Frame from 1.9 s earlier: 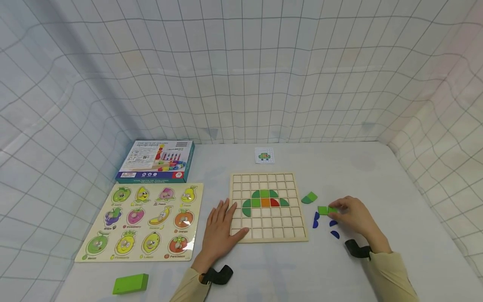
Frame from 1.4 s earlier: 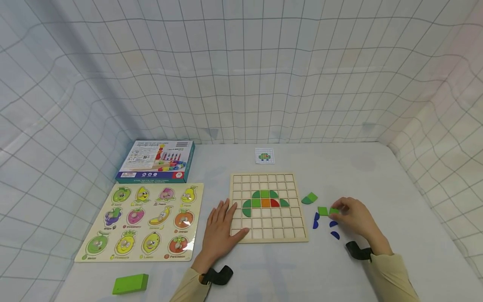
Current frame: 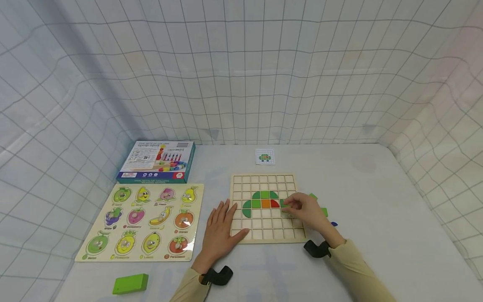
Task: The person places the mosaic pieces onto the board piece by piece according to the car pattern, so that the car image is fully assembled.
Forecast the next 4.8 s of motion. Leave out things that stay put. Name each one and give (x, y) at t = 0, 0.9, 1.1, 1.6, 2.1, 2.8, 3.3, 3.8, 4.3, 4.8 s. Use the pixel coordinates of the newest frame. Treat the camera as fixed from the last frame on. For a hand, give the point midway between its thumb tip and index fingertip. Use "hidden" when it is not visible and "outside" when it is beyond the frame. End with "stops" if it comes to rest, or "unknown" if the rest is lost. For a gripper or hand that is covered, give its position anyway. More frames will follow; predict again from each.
light green square tile: (286, 207) (257, 213) stops
right hand: (276, 208) (249, 211) (249, 210) (249, 212) (257, 212) (301, 205) (309, 212) (312, 213) (316, 213) (318, 213)

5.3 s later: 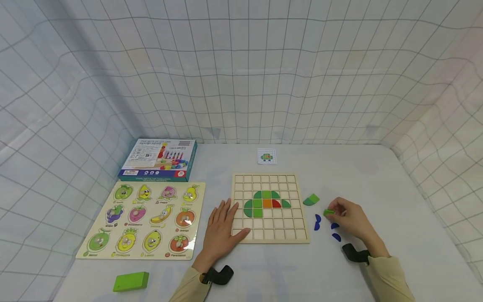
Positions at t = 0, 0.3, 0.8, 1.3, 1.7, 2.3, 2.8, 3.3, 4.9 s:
light green square tile: (329, 212) (321, 209) (293, 210) (273, 211) (267, 213) stops
right hand: (320, 213) (311, 210) (284, 212) (264, 213) (260, 214) (260, 212) (260, 213) (262, 213) (305, 202)

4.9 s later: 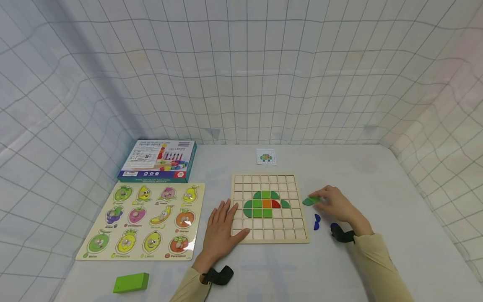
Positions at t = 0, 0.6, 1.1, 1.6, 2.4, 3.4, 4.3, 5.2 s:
light green square tile: (315, 199) (318, 201) (318, 202) (319, 203) (321, 204) (322, 204) (280, 212) (276, 213)
right hand: (305, 201) (309, 202) (309, 202) (310, 204) (312, 206) (310, 205) (273, 212) (269, 212)

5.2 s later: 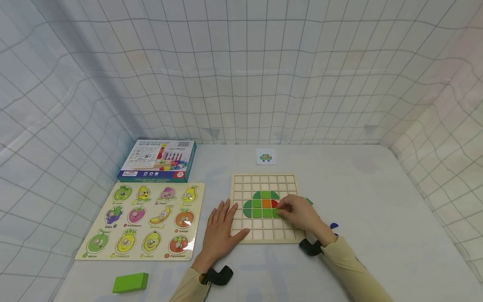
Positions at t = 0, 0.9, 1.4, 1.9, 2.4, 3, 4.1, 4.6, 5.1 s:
dark green quarter-circle tile: (310, 201) hidden hidden (307, 201) (307, 201) (308, 202) (298, 205) (289, 212) (285, 212)
right hand: (269, 212) (275, 211) (298, 202) (301, 202) (299, 202) (300, 203) (292, 205) (283, 211) (280, 211)

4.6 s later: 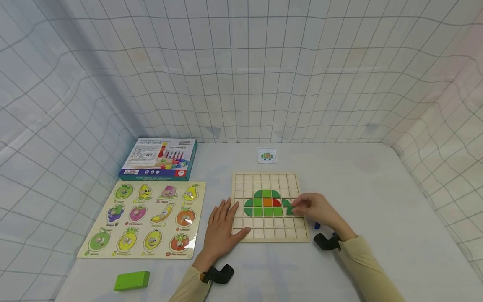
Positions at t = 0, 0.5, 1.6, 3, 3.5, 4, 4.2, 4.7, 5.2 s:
blue semicircle tile: hidden hidden hidden (317, 215) (318, 214) (318, 214) (318, 214) (318, 215) (305, 208)
right hand: (284, 210) (281, 210) (281, 211) (311, 216) (310, 215) (311, 216) (311, 217) (312, 217) (297, 212)

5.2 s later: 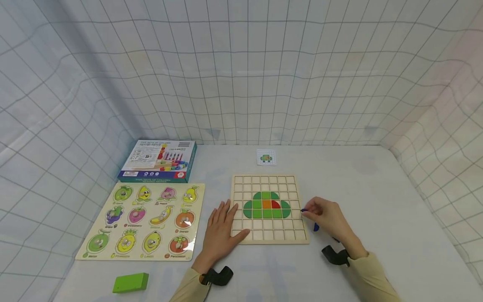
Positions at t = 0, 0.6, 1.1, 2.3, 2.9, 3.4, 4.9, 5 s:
blue semicircle tile: (304, 210) (269, 221) (260, 222) stops
right hand: (296, 214) (262, 224) (253, 224) (248, 224) (247, 224) (249, 224) (306, 224) (307, 223)

